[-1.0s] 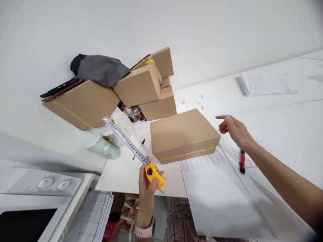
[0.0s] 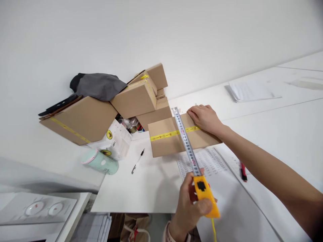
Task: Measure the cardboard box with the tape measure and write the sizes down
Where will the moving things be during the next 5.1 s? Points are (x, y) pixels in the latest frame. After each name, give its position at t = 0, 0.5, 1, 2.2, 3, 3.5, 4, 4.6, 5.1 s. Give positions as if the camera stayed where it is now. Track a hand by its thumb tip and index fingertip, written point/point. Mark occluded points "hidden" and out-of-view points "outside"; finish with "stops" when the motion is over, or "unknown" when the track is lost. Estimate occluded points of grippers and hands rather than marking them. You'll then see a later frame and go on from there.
yellow tape measure: (205, 196) (211, 199) (211, 200) outside (179, 188) (172, 179) (172, 178) (172, 178) (174, 176)
red and black pen: (243, 171) (243, 171) (243, 171) (243, 171) (244, 163) (268, 178) (208, 185) (218, 187) (210, 181)
left hand: (211, 203)/(202, 174) (218, 206)/(211, 180) (219, 209)/(209, 183) outside/(227, 231) (185, 195)/(173, 175) (186, 188)/(171, 168) (186, 188)/(170, 168) (184, 187)/(171, 169) (189, 186)/(171, 168)
right hand: (189, 111)/(187, 115) (192, 116)/(179, 115) (191, 115)/(179, 116) (258, 155)/(244, 144) (235, 165)/(244, 160) (259, 181)/(260, 174) (197, 179)/(194, 177) (196, 181)/(198, 181) (191, 180)/(198, 184)

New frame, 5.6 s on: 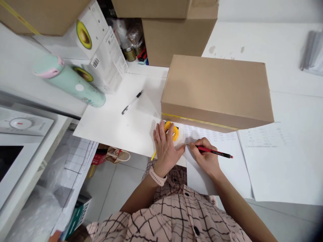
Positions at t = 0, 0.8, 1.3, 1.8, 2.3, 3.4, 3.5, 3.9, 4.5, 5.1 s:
yellow tape measure: (172, 132) (172, 132) (171, 131) (172, 131) hidden (171, 132) (172, 132) (174, 137) (193, 172) (144, 56)
red and black pen: (211, 151) (210, 151) (210, 151) (211, 151) (212, 151) (227, 159) (236, 162) (237, 152) stops
right hand: (191, 143)/(195, 149) (191, 143)/(195, 149) (191, 143)/(196, 149) (192, 143)/(197, 149) (192, 143)/(197, 149) (209, 142)/(210, 143) (224, 145)/(222, 141) (244, 153)/(237, 142) (216, 166)/(206, 159) (298, 75)/(301, 79)

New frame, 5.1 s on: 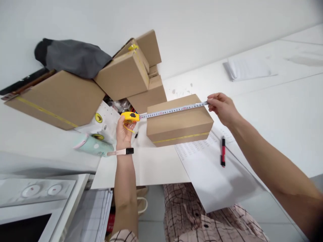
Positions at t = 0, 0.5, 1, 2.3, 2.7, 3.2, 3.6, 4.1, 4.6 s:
yellow tape measure: (130, 118) (135, 120) (135, 122) (134, 123) (133, 124) (199, 166) (196, 158) (200, 158) (148, 161)
left hand: (123, 114)/(125, 115) (129, 117)/(130, 118) (129, 120)/(130, 121) (127, 121)/(129, 122) (129, 122)/(128, 123) (200, 171)/(198, 153) (193, 156)/(199, 145) (198, 156)/(202, 145) (151, 163)/(143, 149)
right hand: (204, 99)/(210, 99) (195, 106)/(196, 104) (195, 106)/(196, 105) (195, 106)/(197, 107) (196, 104)/(200, 107) (173, 97)/(172, 101) (174, 99)/(176, 104) (173, 99)/(175, 104) (210, 104)/(203, 105)

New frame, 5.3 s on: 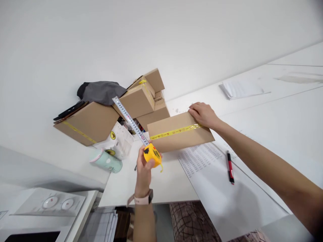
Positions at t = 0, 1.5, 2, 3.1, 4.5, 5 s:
yellow tape measure: (152, 155) (196, 181) (196, 194) (207, 201) (179, 130) (198, 121)
oblong cardboard box with yellow tape: (180, 132) (180, 131) (182, 138) (208, 123) stops
red and black pen: (230, 167) (230, 167) (230, 167) (230, 167) (230, 181) (236, 181)
left hand: (155, 158)/(151, 145) (202, 189)/(197, 169) (207, 210)/(194, 177) (220, 228)/(190, 179) (184, 135)/(180, 126) (201, 123)/(198, 116)
right hand: (189, 110)/(188, 113) (185, 114)/(174, 113) (181, 124)/(183, 117) (211, 184)/(207, 180) (219, 180)/(218, 177) (221, 178)/(221, 181)

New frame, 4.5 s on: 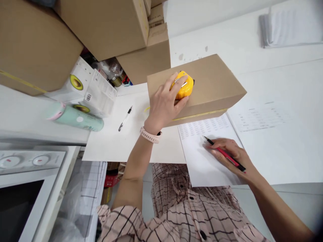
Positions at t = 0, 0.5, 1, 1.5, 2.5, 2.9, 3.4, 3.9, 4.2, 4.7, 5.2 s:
yellow tape measure: (182, 85) (218, 72) stops
red and black pen: (226, 154) (234, 155) (223, 144) (213, 135) (208, 139) (207, 139) (207, 139) stops
left hand: (189, 95)/(187, 79) (224, 76)/(221, 63) (191, 135)/(195, 130) (185, 143)/(191, 131) (184, 134)/(190, 131) stops

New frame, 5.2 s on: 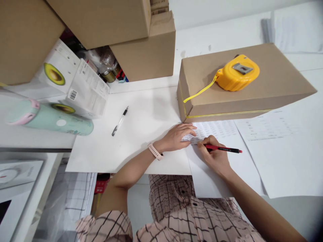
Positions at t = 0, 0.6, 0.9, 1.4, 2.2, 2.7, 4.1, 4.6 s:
yellow tape measure: (239, 73) (239, 73) (239, 73) (243, 71) (286, 82) (139, 85) (162, 81) (171, 91)
red and black pen: (219, 148) (243, 148) (234, 145) stops
left hand: (188, 142)/(195, 138) (187, 141)/(194, 138) (190, 137)/(194, 136) (253, 83)/(250, 48) outside/(284, 58) (139, 69)/(141, 78) (167, 63)/(168, 75) (194, 89)/(186, 80)
right hand: (198, 142)/(205, 148) (237, 142)/(231, 133) (247, 143)/(235, 128) (248, 141)/(240, 127) outside (299, 53)/(315, 59) (273, 59)/(265, 72) (311, 33)/(303, 52)

